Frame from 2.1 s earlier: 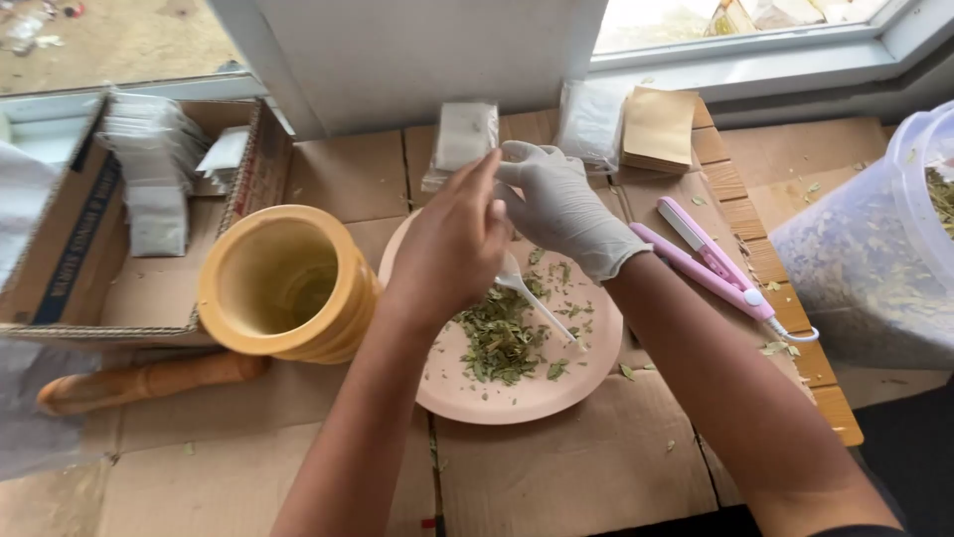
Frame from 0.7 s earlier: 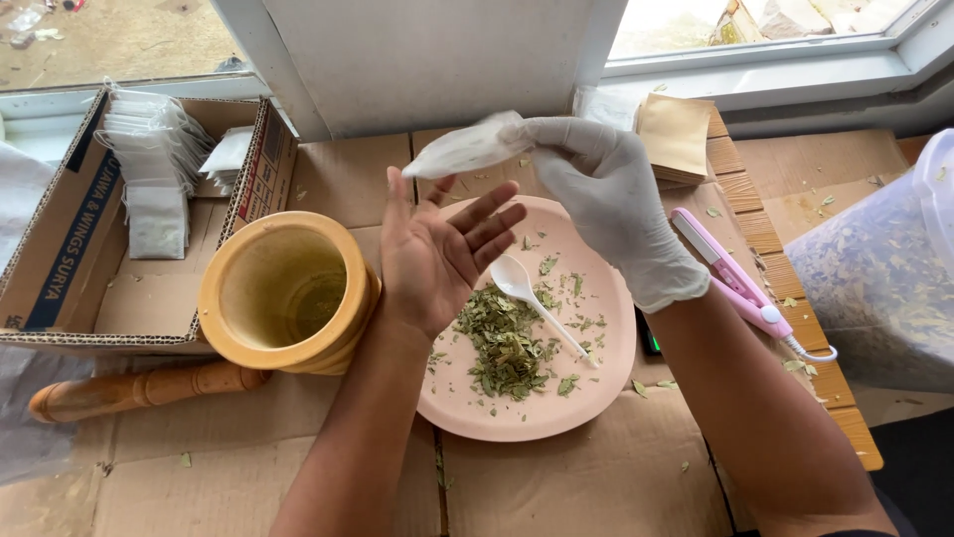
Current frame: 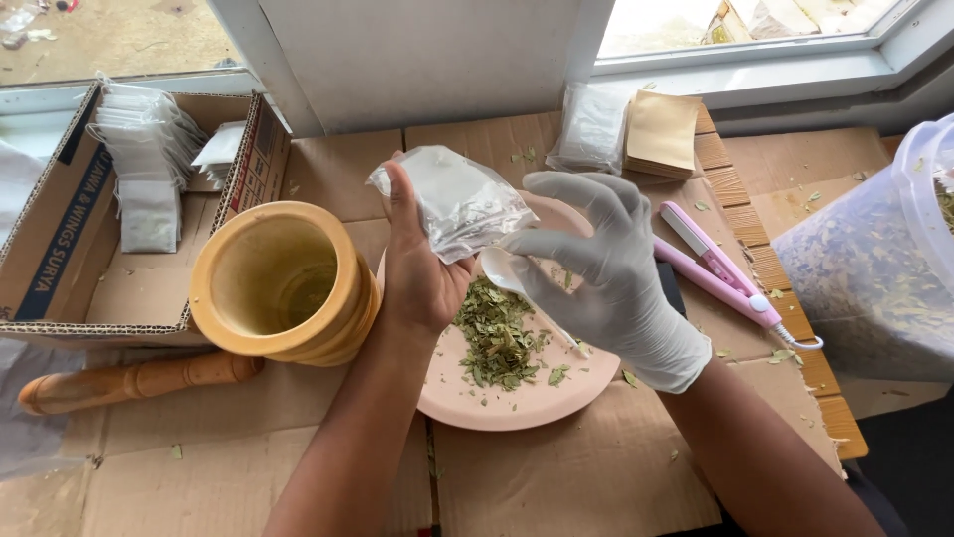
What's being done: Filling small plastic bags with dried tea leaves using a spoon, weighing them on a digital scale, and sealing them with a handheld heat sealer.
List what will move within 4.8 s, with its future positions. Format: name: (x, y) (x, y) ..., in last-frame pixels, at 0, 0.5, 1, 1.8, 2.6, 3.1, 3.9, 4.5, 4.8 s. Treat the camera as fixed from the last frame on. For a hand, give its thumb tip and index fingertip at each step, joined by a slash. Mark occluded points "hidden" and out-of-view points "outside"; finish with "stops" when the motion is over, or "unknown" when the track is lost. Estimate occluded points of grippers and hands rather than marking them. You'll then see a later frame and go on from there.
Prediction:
clear plastic pack of empty tea bags: (455, 201) (448, 204) (455, 214) (454, 208) (434, 198) (459, 222) (463, 212) (487, 173) (479, 146)
small white tea bag: hidden hidden hidden hidden (537, 199) (538, 191) (516, 194) (398, 187) (405, 185)
left hand: (384, 164)/(433, 154) (415, 179)/(414, 157) (450, 174)/(423, 170) (434, 172)/(403, 167) (410, 163)/(387, 173) (415, 173)/(459, 149) (401, 176)/(449, 153) (438, 183)/(456, 163) (431, 216)/(429, 149)
right hand: (512, 253)/(508, 246) (523, 253)/(490, 226) (506, 248)/(493, 212) (512, 236)/(509, 236) (566, 190)/(552, 175) (566, 181)/(560, 165) (504, 261)/(489, 204) (514, 215)/(503, 173) (492, 173)/(482, 137)

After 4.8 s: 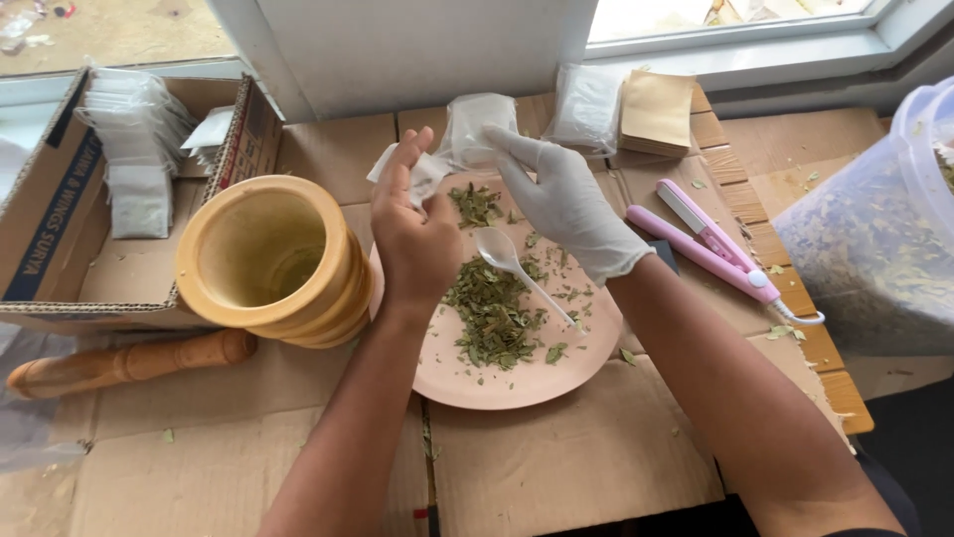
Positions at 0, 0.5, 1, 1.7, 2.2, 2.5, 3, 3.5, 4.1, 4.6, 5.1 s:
small white tea bag: (405, 170) (446, 189) (466, 187) (452, 228) (464, 225) (455, 225) (453, 223) (481, 228) (500, 271) (503, 289) (495, 286)
white plastic spoon: (522, 273) (522, 273) (522, 273) (518, 215) (548, 194) (557, 183) (545, 211) (538, 222) (552, 251) (546, 274) (540, 269)
left hand: (432, 202)/(430, 133) (433, 188)/(453, 161) (488, 178)/(471, 186) (456, 224)/(446, 223) (459, 231)/(461, 223) (449, 228)/(451, 229) (445, 228)/(446, 225) (472, 234)/(474, 214) (515, 303)/(495, 184) (536, 339)/(525, 222) (531, 323)/(521, 241)
right hand: (493, 157)/(482, 122) (494, 161)/(492, 131) (552, 275)/(554, 257) (549, 251)/(555, 240) (585, 203)/(598, 187) (632, 190)/(623, 173) (614, 212)/(607, 195) (582, 225)/(578, 207) (577, 247)/(567, 238) (566, 268)/(556, 261) (572, 262)/(559, 253)

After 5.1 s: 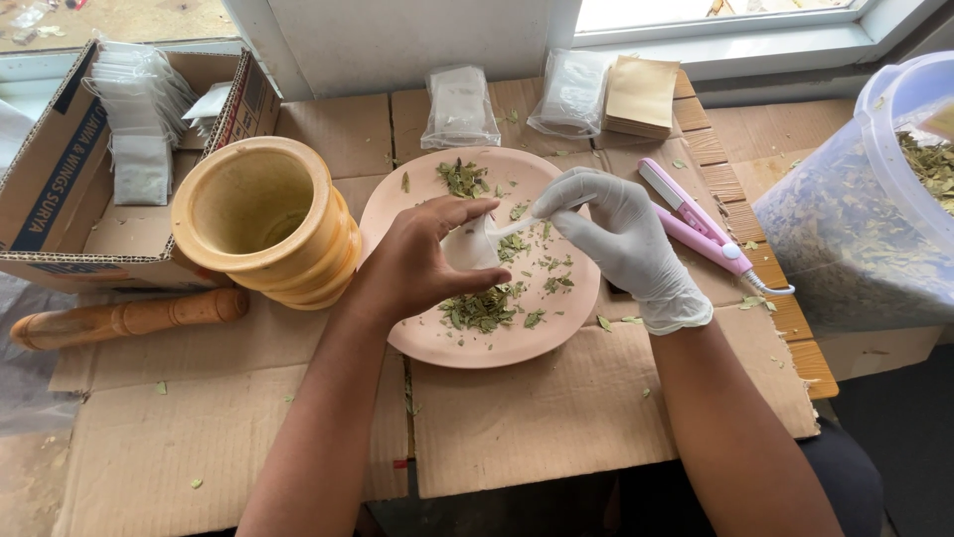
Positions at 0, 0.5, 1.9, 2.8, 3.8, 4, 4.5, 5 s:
small white tea bag: (473, 245) (454, 237) (394, 272) (405, 259) (413, 264) (420, 270) (434, 277) (428, 275)
white plastic spoon: (514, 227) (528, 200) (451, 212) (485, 237) (542, 194) (569, 204) (522, 253) (515, 255)
left hand: (506, 279)/(498, 203) (491, 269)/(483, 185) (435, 311)/(398, 210) (448, 299)/(408, 203) (450, 293)/(417, 210) (454, 299)/(427, 217) (474, 305)/(456, 228) (470, 286)/(448, 222)
right hand: (543, 219)/(532, 211) (573, 189)/(565, 178) (483, 212)/(477, 198) (524, 216)/(519, 200) (585, 193)/(581, 175) (611, 191)/(604, 179) (553, 237)/(547, 225) (550, 237)/(542, 226)

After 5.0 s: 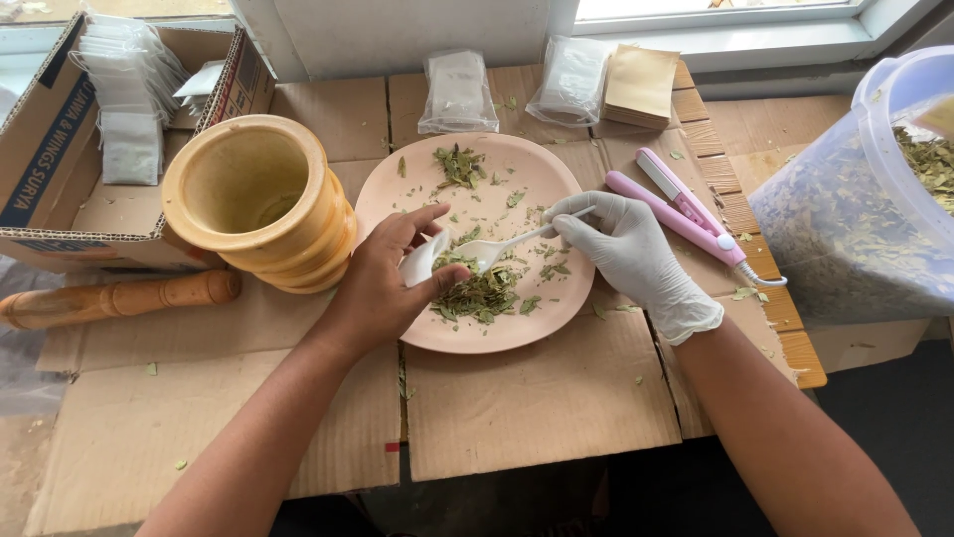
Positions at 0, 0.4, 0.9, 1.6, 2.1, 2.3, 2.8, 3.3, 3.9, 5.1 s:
small white tea bag: (423, 260) (417, 250) (430, 251) (431, 253) (433, 255) (436, 257) (458, 255) (472, 235) (467, 230) (421, 212)
white plastic spoon: (511, 242) (530, 224) (530, 220) (524, 226) (519, 230) (516, 232) (519, 231) (508, 244) (505, 242) (540, 225)
left hand: (466, 272)/(444, 207) (445, 253)/(439, 215) (448, 250)/(444, 216) (436, 256)/(444, 215) (438, 259)/(445, 217) (440, 259)/(448, 216) (474, 279)/(463, 205) (495, 260)/(469, 193) (478, 247)/(456, 197) (434, 230)/(412, 178)
right hand: (546, 224)/(538, 213) (578, 201)/(573, 195) (587, 199)/(582, 190) (578, 207)/(571, 196) (572, 211)/(565, 201) (567, 217)/(560, 204) (551, 235)/(547, 217) (542, 254)/(531, 247) (545, 250)/(537, 244) (605, 213)/(593, 206)

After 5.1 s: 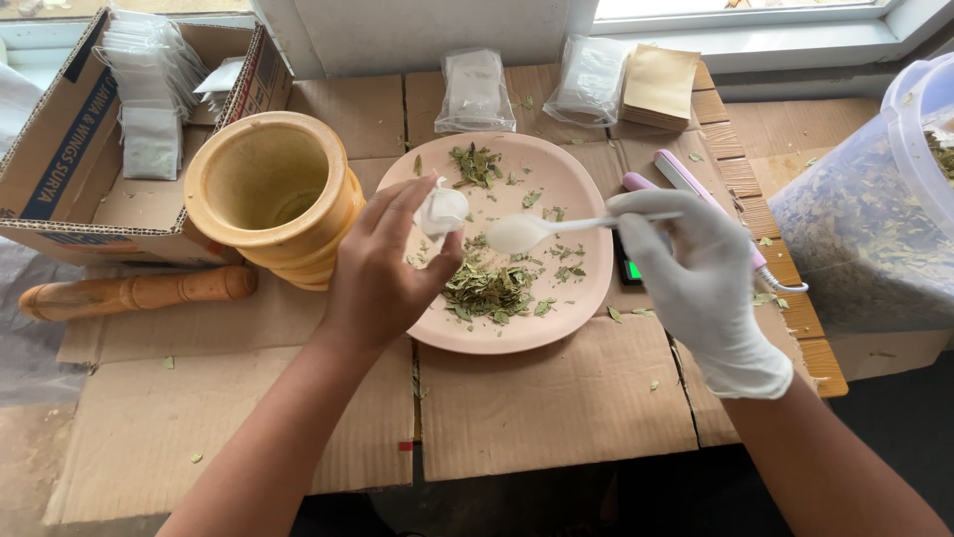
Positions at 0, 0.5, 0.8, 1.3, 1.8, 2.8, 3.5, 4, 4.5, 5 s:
small white tea bag: (441, 212) (432, 220) (435, 226) (445, 256) (467, 262) (463, 249) (466, 255) (465, 255) (454, 272) (456, 272)
white plastic spoon: (560, 227) (524, 234) (503, 238) (580, 228) (532, 239) (558, 214) (529, 240) (527, 242) (554, 231) (542, 242)
left hand: (453, 231)/(433, 177) (441, 245)/(417, 182) (445, 253)/(418, 181) (446, 254)/(427, 196) (466, 254)/(444, 201) (476, 275)/(450, 195) (480, 278)/(463, 205) (480, 279)/(459, 199) (470, 274)/(453, 205) (469, 299)/(466, 229)
right hand: (628, 216)/(616, 209) (577, 231)/(565, 222) (539, 237)/(532, 221) (620, 204)/(614, 192) (568, 225)/(561, 214) (620, 197)/(613, 188) (584, 249)/(574, 247) (578, 255)/(572, 257) (621, 215)/(608, 210) (583, 229)/(576, 218)

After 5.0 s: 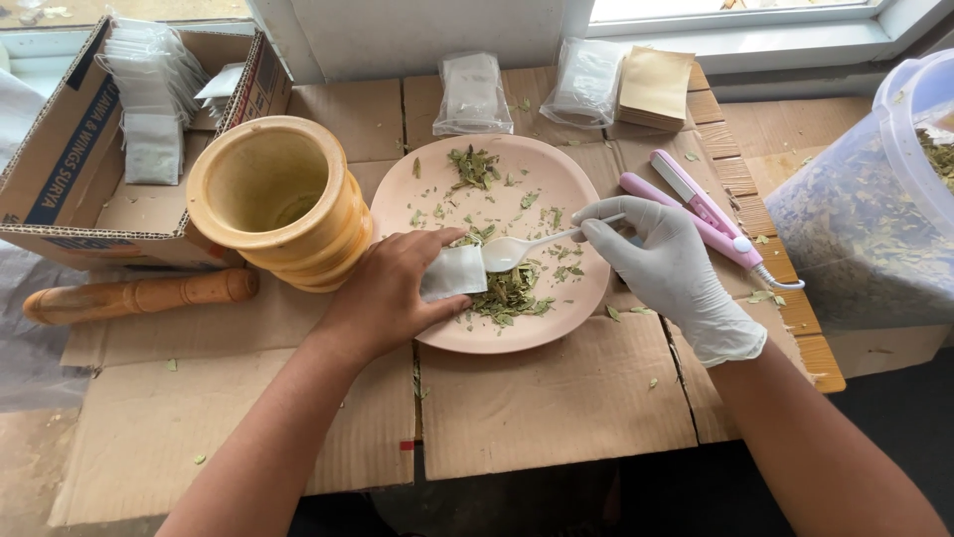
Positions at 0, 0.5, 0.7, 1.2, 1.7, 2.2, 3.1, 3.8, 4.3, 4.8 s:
small white tea bag: (455, 272) (455, 267) (451, 260) (436, 235) (436, 238) (438, 245) (458, 255) (445, 244) stops
white plastic spoon: (540, 242) (539, 235) (552, 227) (540, 226) (536, 216) (545, 221) (536, 248) (550, 233) stops
left hand: (468, 298)/(465, 230) (473, 303)/(463, 228) (474, 294)/(462, 221) (469, 276)/(443, 205) (470, 276)/(446, 217) (470, 278)/(447, 225) (485, 279)/(467, 234) (479, 284)/(457, 218) stops
right hand: (580, 227)/(573, 217) (593, 222)/(583, 209) (606, 209)/(596, 197) (584, 222)/(580, 208) (580, 214)/(571, 196) (590, 214)/(578, 202) (578, 231)/(568, 222) (605, 209)/(594, 207) (606, 207)/(596, 205) (613, 205)/(601, 199)

